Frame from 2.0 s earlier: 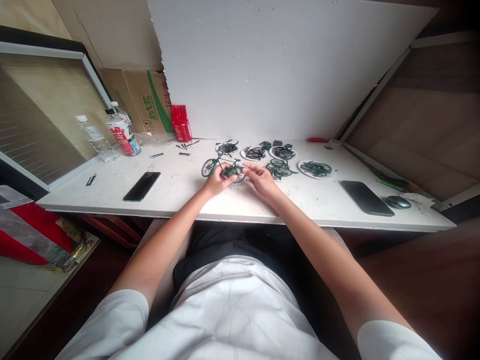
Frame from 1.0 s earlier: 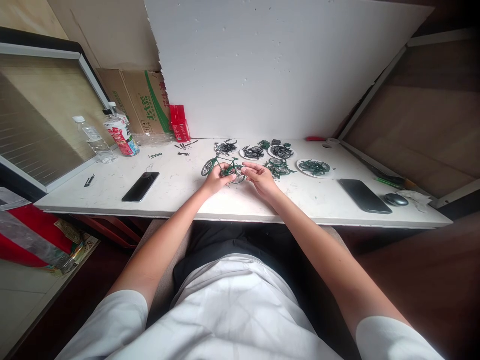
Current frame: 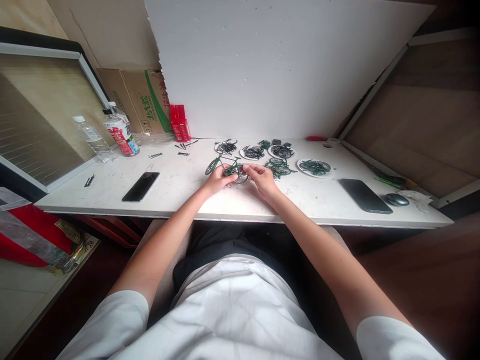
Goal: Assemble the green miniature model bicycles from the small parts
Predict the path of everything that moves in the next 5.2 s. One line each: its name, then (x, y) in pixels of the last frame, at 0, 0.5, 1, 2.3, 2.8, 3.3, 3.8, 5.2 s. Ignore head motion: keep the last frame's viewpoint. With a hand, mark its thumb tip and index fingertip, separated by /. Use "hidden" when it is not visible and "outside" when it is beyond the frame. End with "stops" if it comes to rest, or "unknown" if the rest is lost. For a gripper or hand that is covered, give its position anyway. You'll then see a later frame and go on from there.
green miniature bicycle: (227, 167) (231, 161) (228, 156) (228, 154) (229, 156) (202, 147) (196, 150) (200, 150)
small thin screwdriver: hidden hidden hidden (244, 169) (246, 172) (244, 178) hidden (257, 180)
left hand: (240, 177)/(233, 171) (240, 174)/(233, 169) (238, 170)/(238, 172) (233, 165)/(231, 164) (235, 167)/(232, 166) (210, 153)/(206, 155) (205, 156)/(201, 158) (209, 155)/(206, 159)
right hand: (243, 166)/(242, 167) (248, 162)/(247, 164) (246, 166)/(244, 166) (241, 168)/(241, 169) (241, 168)/(243, 172) (239, 177)/(235, 178) (237, 182)/(233, 181) (234, 185)/(230, 185)

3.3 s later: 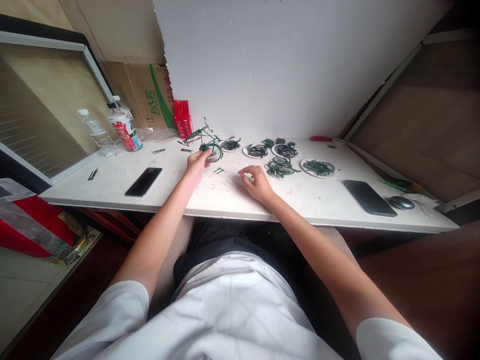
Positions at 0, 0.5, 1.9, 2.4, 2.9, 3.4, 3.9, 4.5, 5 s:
green miniature bicycle: (205, 143) (200, 147) (204, 147) (204, 146) (203, 145) (203, 146) (214, 148) (205, 149) (207, 151)
small U-shaped bicycle kickstand: (219, 171) (219, 171) (219, 171) (219, 171) (228, 170) (240, 168) (231, 172) (245, 170) (246, 173)
small thin screwdriver: (247, 176) hidden (261, 178) stops
left hand: (213, 150)/(209, 152) (208, 152)/(204, 155) (212, 152)/(209, 156) (213, 151)/(210, 155) (212, 151)/(209, 155) (214, 152)/(211, 156) (220, 153)/(219, 154) (215, 153)/(211, 154) (218, 155)/(213, 156)
right hand: (242, 175)/(238, 175) (240, 180)/(236, 179) (237, 183)/(232, 182) (221, 172)/(218, 172) (224, 166)/(221, 167) (238, 167)/(234, 167) (232, 174)/(228, 171) (248, 170)/(244, 170) (243, 183)/(240, 185)

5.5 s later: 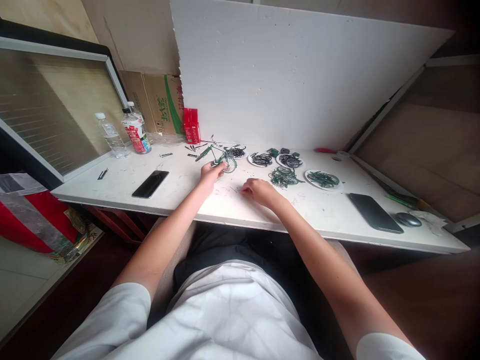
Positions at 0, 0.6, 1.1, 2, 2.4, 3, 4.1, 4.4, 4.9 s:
green miniature bicycle: (216, 157) (222, 157) (226, 154) (228, 154) (228, 154) (230, 156) stops
left hand: (229, 163)/(223, 163) (234, 164)/(228, 164) (239, 163)/(233, 162) stops

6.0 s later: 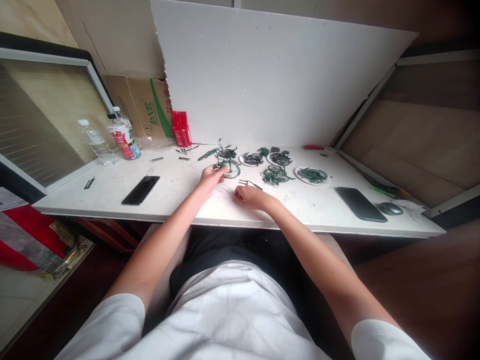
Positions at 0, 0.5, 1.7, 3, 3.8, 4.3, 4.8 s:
green miniature bicycle: (221, 160) (221, 160) (219, 158) (228, 152) (228, 152) (227, 156) (229, 162)
left hand: (231, 166)/(226, 167) (230, 166)/(225, 167) (228, 163)/(224, 165) (241, 165)/(232, 160) (241, 165)/(231, 158) (242, 168)/(232, 161) (244, 173)/(238, 169)
right hand: (237, 198)/(239, 202) (240, 192)/(240, 194) (246, 183)/(244, 183) (243, 166)/(244, 168) (243, 165)/(243, 170) (241, 167)/(243, 171) (239, 170)/(243, 175)

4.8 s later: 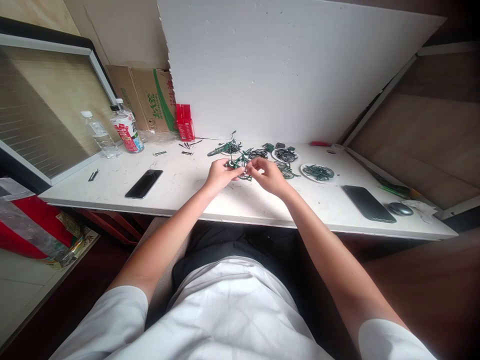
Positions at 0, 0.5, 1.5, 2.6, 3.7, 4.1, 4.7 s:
left hand: (249, 168)/(242, 165) (248, 172)/(241, 169) (250, 172)/(241, 169) (246, 164)/(241, 167) (246, 162)/(240, 159) (245, 161)/(239, 157) (246, 160)/(241, 154)

